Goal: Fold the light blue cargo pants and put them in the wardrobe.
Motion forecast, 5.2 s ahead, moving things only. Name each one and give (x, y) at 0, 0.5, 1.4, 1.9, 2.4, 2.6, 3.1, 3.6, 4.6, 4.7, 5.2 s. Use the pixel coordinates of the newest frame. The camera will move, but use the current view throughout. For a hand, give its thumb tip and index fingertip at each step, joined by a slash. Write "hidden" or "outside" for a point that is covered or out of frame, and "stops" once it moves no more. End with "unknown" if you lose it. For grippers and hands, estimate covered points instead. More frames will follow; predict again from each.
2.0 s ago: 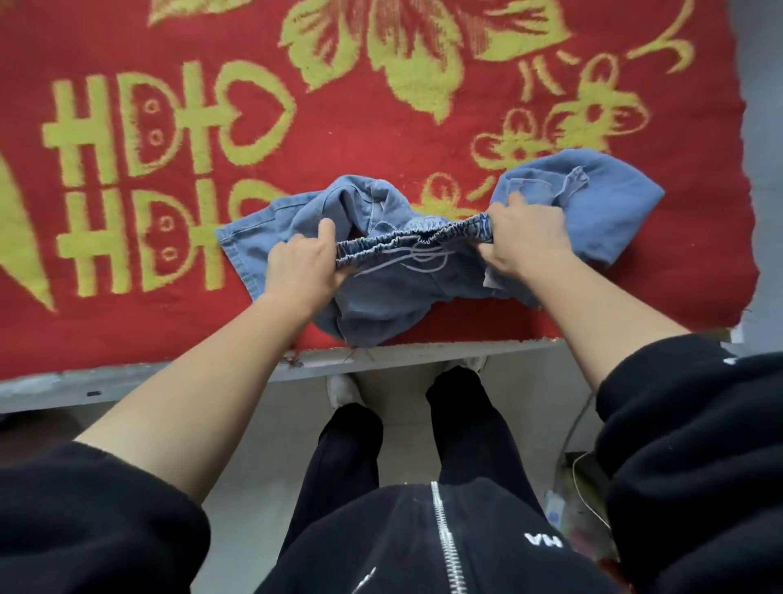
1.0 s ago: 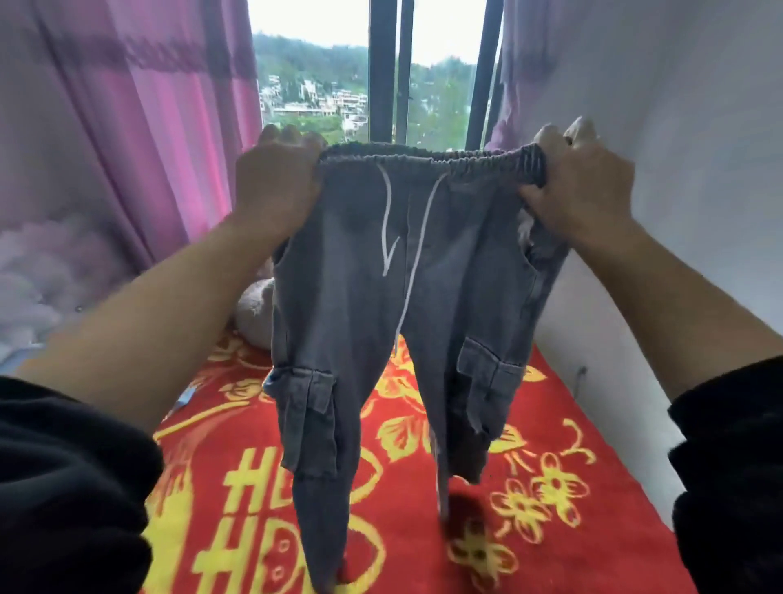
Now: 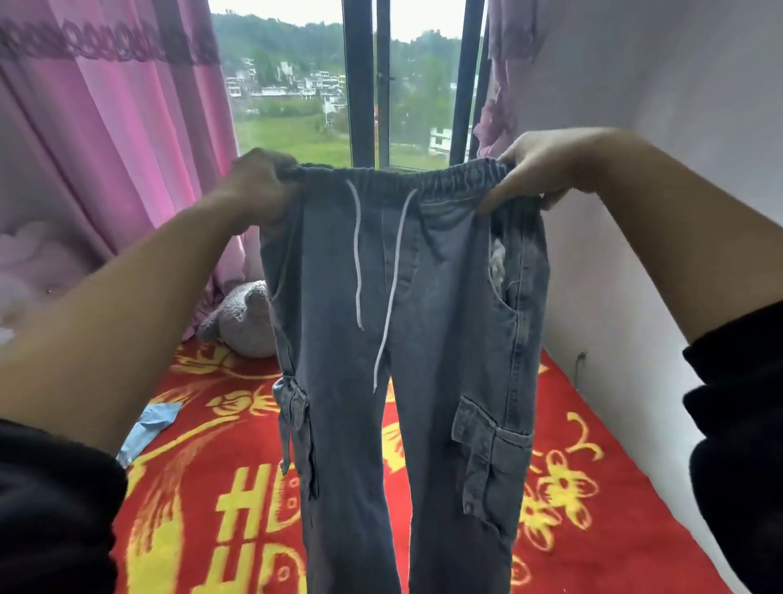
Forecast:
light blue cargo pants: (398, 361) (407, 258) (395, 470) (399, 518) (408, 581) (408, 581) (406, 589) (386, 548) (364, 580) (367, 590) outside
left hand: (291, 186)/(300, 193) (322, 126)/(344, 103) (338, 533)/(349, 516) outside outside outside outside outside outside outside outside
right hand: (482, 209)/(495, 204) (515, 121)/(510, 102) (483, 519)/(477, 502) outside outside outside (474, 548)/(476, 552) (415, 514)/(410, 507) outside outside outside

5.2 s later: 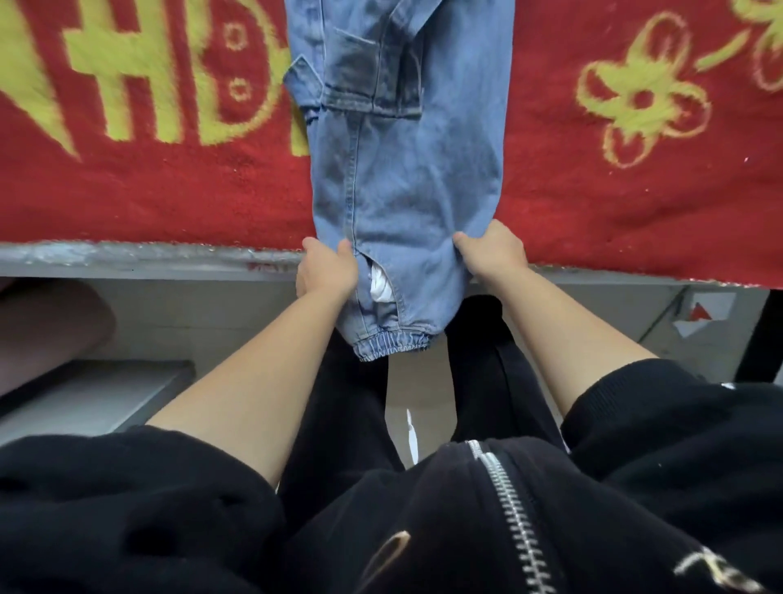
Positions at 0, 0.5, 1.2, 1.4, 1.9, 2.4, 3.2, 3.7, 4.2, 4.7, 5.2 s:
light blue cargo pants: (410, 135) (402, 62) (412, 62) (426, 81) (430, 69) (439, 21) (429, 48) (429, 48) (432, 94) (417, 102) (412, 78)
left hand: (341, 241)/(318, 248) outside outside/(289, 19) outside outside outside outside outside (365, 220)/(323, 216) (373, 280)/(363, 286) (405, 412)/(397, 400)
right hand: (459, 235)/(477, 232) outside outside outside outside outside outside (409, 38)/outside (433, 198)/(492, 187) (418, 295)/(457, 270) (515, 397)/(495, 382)

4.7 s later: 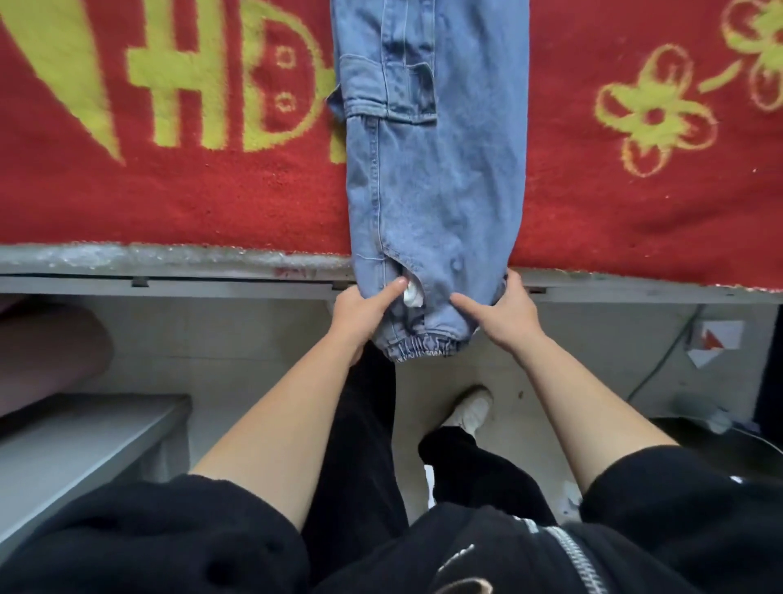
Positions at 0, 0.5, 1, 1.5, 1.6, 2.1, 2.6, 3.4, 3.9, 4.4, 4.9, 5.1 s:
light blue cargo pants: (434, 135) (443, 98) (473, 109) (452, 63) (445, 67) (436, 157) (441, 156) (446, 171) (452, 95) (450, 93) (450, 113) (450, 110)
left hand: (408, 280)/(395, 290) (460, 401)/(447, 392) (541, 475)/(482, 420) (466, 197)/(486, 207) (461, 138)/(470, 138) (438, 93)/(405, 126) (440, 83)/(395, 120) (485, 182)/(501, 161) (367, 34)/(435, 90) (396, 38)/(368, 53) (400, 68)/(379, 84) (406, 54)/(375, 94)
right hand: (452, 297)/(487, 277) (586, 373)/(546, 375) (674, 470)/(704, 362) (623, 255)/(661, 263) (592, 182)/(613, 193) (513, 110)/(527, 126) (515, 106)/(534, 120) (574, 268)/(548, 247) outside (488, 27)/outside (508, 53)/(524, 12) (503, 24)/(524, 26)

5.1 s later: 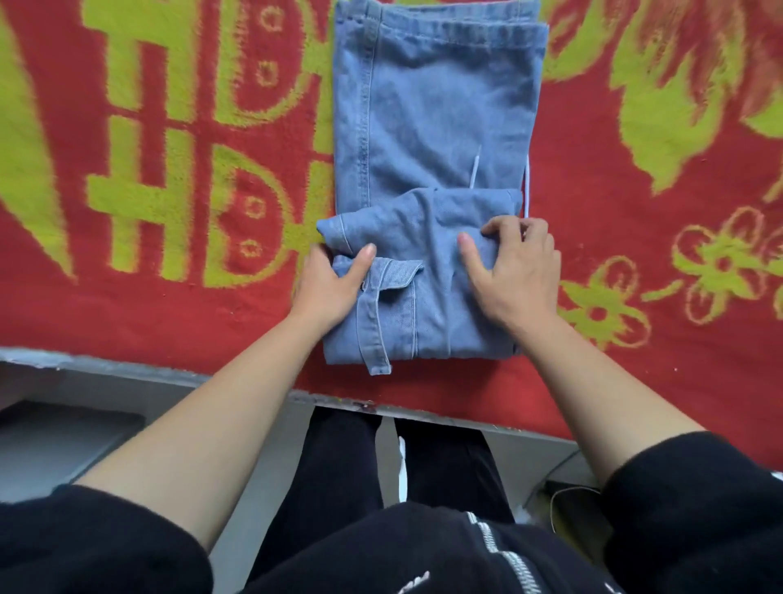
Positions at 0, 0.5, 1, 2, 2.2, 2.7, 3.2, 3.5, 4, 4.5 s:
light blue cargo pants: (431, 208) (431, 207) (430, 283) (430, 331) (420, 354) outside outside hidden hidden hidden
left hand: (370, 245)/(341, 251) (384, 57)/(341, 53) (356, 279)/(343, 276) (365, 309)/(366, 290) (353, 345)/(358, 327) outside outside unknown
right hand: (465, 240)/(488, 232) (491, 36)/(513, 44) (523, 287)/(511, 280) (480, 299)/(480, 263) (472, 319)/(465, 291) outside outside unknown

